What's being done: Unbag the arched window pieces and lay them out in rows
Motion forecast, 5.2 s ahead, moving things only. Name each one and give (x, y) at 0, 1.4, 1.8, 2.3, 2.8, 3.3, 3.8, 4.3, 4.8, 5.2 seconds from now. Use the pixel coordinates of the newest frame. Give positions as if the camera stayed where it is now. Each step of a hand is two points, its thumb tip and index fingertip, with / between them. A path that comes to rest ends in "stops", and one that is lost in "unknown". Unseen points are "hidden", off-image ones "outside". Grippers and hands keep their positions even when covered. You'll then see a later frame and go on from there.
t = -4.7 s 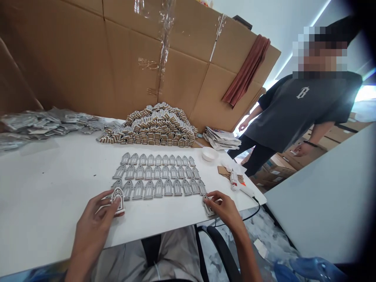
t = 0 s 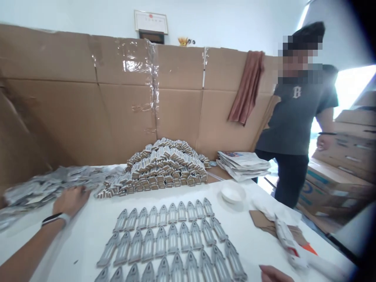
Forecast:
clear plastic bag: hidden hidden (69, 195) (91, 206) outside outside outside outside outside outside
left hand: (93, 190)/(88, 192) (16, 241)/(11, 244) (82, 194)/(78, 190) (95, 204)/(95, 209) outside/(184, 276) outside outside outside outside outside

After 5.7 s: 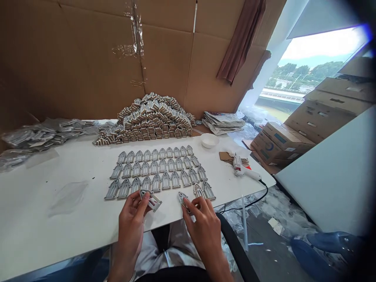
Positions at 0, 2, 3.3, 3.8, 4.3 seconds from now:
clear plastic bag: (68, 198) (164, 182) hidden hidden hidden
gray arched window piece: (184, 202) (189, 195) stops
gray arched window piece: (150, 200) (183, 193) hidden hidden hidden
clear plastic bag: hidden hidden hidden (76, 121) (140, 188)
left hand: (150, 194)/(144, 193) (173, 198)/(172, 191) (88, 136)/(89, 135) (72, 119)/(73, 119) (131, 179)/(132, 182)

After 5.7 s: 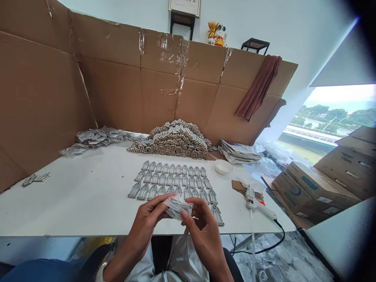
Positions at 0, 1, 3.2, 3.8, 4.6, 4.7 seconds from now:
gray arched window piece: (177, 208) (172, 204) (179, 220) (167, 201) (176, 213) (177, 214)
gray arched window piece: (177, 208) (174, 199) (185, 213) (214, 189) (235, 183) (237, 183)
left hand: (170, 199)/(175, 195) (159, 197)/(163, 189) (183, 206)/(184, 213) (177, 198)/(176, 198) (180, 207)/(176, 208) (180, 207)/(176, 207)

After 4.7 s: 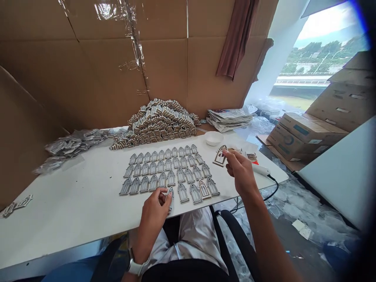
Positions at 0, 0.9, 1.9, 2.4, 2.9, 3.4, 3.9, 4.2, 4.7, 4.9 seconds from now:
gray arched window piece: (204, 189) hidden (205, 189) (205, 190) (204, 190) (204, 190) (210, 198) (204, 196) (202, 188) (203, 187)
gray arched window piece: (220, 156) hidden (158, 203) (158, 202) (160, 198) stops
left hand: (172, 193)/(169, 193) (191, 215)/(190, 212) (158, 214)/(151, 212) (160, 213)/(155, 211) (163, 208)/(160, 205) (165, 206)/(164, 203) (201, 199)/(204, 194) (210, 197)/(204, 195) (209, 200)/(201, 185) (204, 202)/(209, 192)
right hand: (223, 150)/(226, 159) (182, 190)/(191, 200) (204, 203)/(196, 183) (206, 202)/(196, 184) (204, 203)/(196, 185) (204, 202)/(197, 185) (217, 215)/(204, 186) (211, 203)/(206, 188) (204, 183)/(201, 177) (205, 181)/(202, 176)

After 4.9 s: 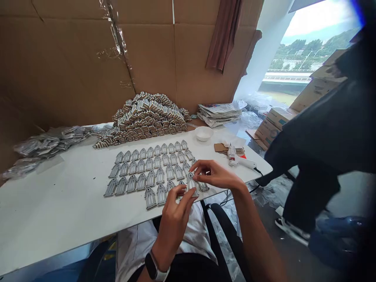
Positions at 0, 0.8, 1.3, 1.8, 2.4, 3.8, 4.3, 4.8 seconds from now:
clear bag of window pieces: hidden hidden hidden hidden hidden hidden (86, 134) (78, 126)
left hand: (192, 200)/(197, 190) (191, 195)/(194, 192) (192, 199)/(199, 195) (192, 197)/(197, 190) (193, 210)/(189, 190) (81, 149)/(76, 148) (89, 132)/(84, 129) (77, 127)/(70, 124)
right hand: (193, 179)/(190, 174) (202, 176)/(202, 170) (203, 183)/(206, 179) (200, 180)/(205, 180) (202, 180)/(206, 179) unknown

